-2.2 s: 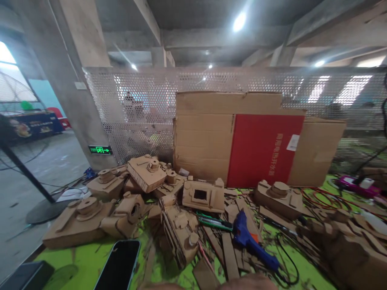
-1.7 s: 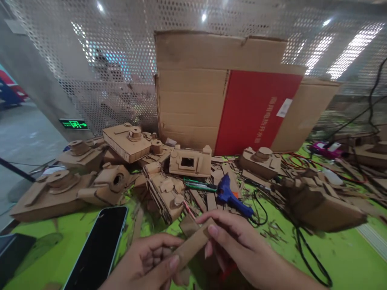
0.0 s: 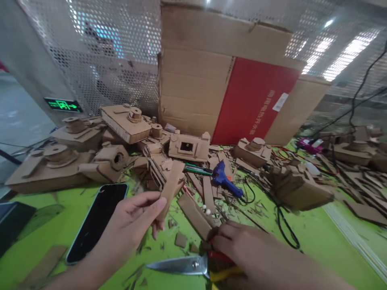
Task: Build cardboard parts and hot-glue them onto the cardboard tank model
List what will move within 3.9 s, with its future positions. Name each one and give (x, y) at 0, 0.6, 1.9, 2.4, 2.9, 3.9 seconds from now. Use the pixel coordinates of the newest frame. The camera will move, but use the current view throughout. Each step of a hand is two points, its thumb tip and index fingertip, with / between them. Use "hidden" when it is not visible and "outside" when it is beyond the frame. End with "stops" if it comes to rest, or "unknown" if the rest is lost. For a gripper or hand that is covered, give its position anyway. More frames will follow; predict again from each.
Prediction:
brown cardboard strip: (171, 185) (154, 173) (179, 199) (178, 201) (180, 202) (156, 195)
scissors with red and yellow handles: (204, 266) (203, 256) hidden (217, 210) (218, 213) (220, 205)
left hand: (168, 201)/(171, 206) (153, 188)/(159, 189) (166, 207)/(167, 209) (174, 210)/(176, 207) (176, 211)/(175, 208) (166, 198)/(162, 193)
right hand: (232, 278)/(213, 261) (230, 266)/(217, 245) unknown

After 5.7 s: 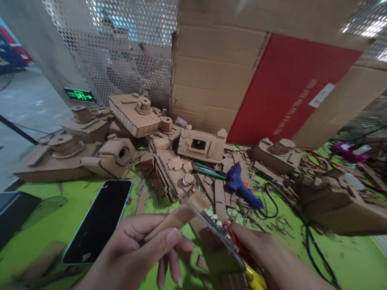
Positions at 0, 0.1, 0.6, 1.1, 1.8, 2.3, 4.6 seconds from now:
brown cardboard strip: (177, 218) (177, 218) (176, 219) (170, 205) (176, 199) (175, 197) (185, 225)
scissors with red and yellow handles: (233, 250) (233, 250) (230, 248) (251, 229) (249, 230) (256, 235) (238, 247)
left hand: (191, 231)/(191, 253) (190, 230)/(190, 255) (184, 234)/(184, 265) (172, 206)/(181, 215) (177, 208)/(184, 215) (181, 212)/(181, 203) (182, 231)/(174, 230)
right hand: (226, 288)/(223, 256) outside/(228, 264) (221, 271)/(228, 268) (232, 244)/(252, 256) (244, 252)/(248, 260) (261, 285)/(224, 246) (231, 275)/(245, 282)

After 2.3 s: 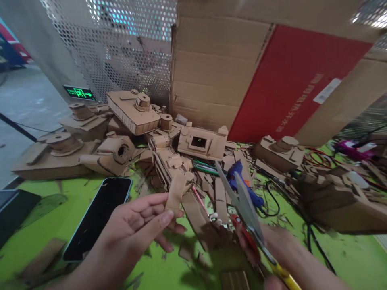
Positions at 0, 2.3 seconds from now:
brown cardboard strip: (175, 196) (184, 224)
scissors with red and yellow handles: (257, 235) (239, 246)
left hand: (181, 211)/(181, 202) (181, 230)/(173, 229)
right hand: (262, 287)/(224, 246) (231, 275)/(246, 281)

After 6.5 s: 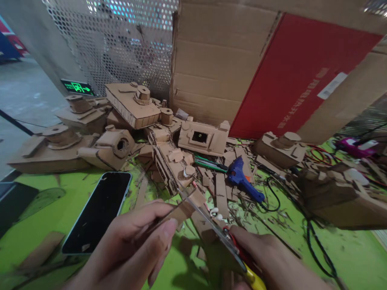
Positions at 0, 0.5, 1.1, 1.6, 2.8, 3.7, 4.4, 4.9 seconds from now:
brown cardboard strip: (175, 216) (175, 210) (181, 205) (180, 207) (169, 211) (169, 217) (169, 216) (175, 211)
scissors with red and yellow handles: (231, 248) (242, 242) (246, 231) (244, 230) (233, 244) (223, 251) (225, 249) (226, 243)
left hand: (176, 219)/(162, 268) (171, 215)/(182, 217) (178, 201)/(174, 201) (181, 202)/(183, 198) (183, 215)/(162, 218) (192, 222)/(166, 223) (189, 219)/(166, 218) (186, 211)/(183, 217)
right hand: (223, 275)/(228, 264) (221, 261)/(239, 272) (232, 253)/(251, 262) (231, 252)/(249, 260) (226, 279)/(218, 241) (214, 289)/(221, 262) (214, 274)/(221, 260) (217, 266)/(235, 269)

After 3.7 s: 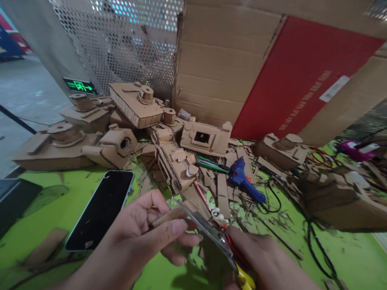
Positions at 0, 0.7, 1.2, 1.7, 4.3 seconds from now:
brown cardboard strip: (172, 215) (172, 215) (179, 209) (168, 204) (165, 192)
scissors with red and yellow handles: (225, 250) (227, 248) (228, 242) (269, 177) (245, 226)
left hand: (195, 220)/(169, 220) (193, 217)/(169, 217) (190, 209)/(186, 215) (179, 194)/(177, 198) (180, 202)/(171, 210)
right hand: (216, 287)/(223, 261) (216, 273)/(222, 259) (219, 264)/(237, 268) (269, 186)/(279, 188) (237, 280)/(224, 215)

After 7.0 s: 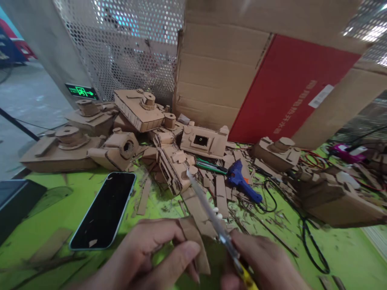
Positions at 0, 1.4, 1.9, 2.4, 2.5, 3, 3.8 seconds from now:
brown cardboard strip: (195, 243) (203, 239) (199, 249) (194, 261) (193, 264) (186, 268) (197, 237)
scissors with red and yellow handles: (227, 243) (274, 183) stops
thin cardboard paper layer: hidden hidden hidden hidden hidden (147, 197) (182, 192)
left hand: (193, 236)/(196, 268) (197, 256)/(193, 271) unknown
right hand: (220, 271)/(238, 270) (197, 246)/(210, 259) (207, 277)/outside (209, 270)/outside (207, 257)/(210, 282) (193, 263)/(206, 282) (205, 236)/(202, 259)

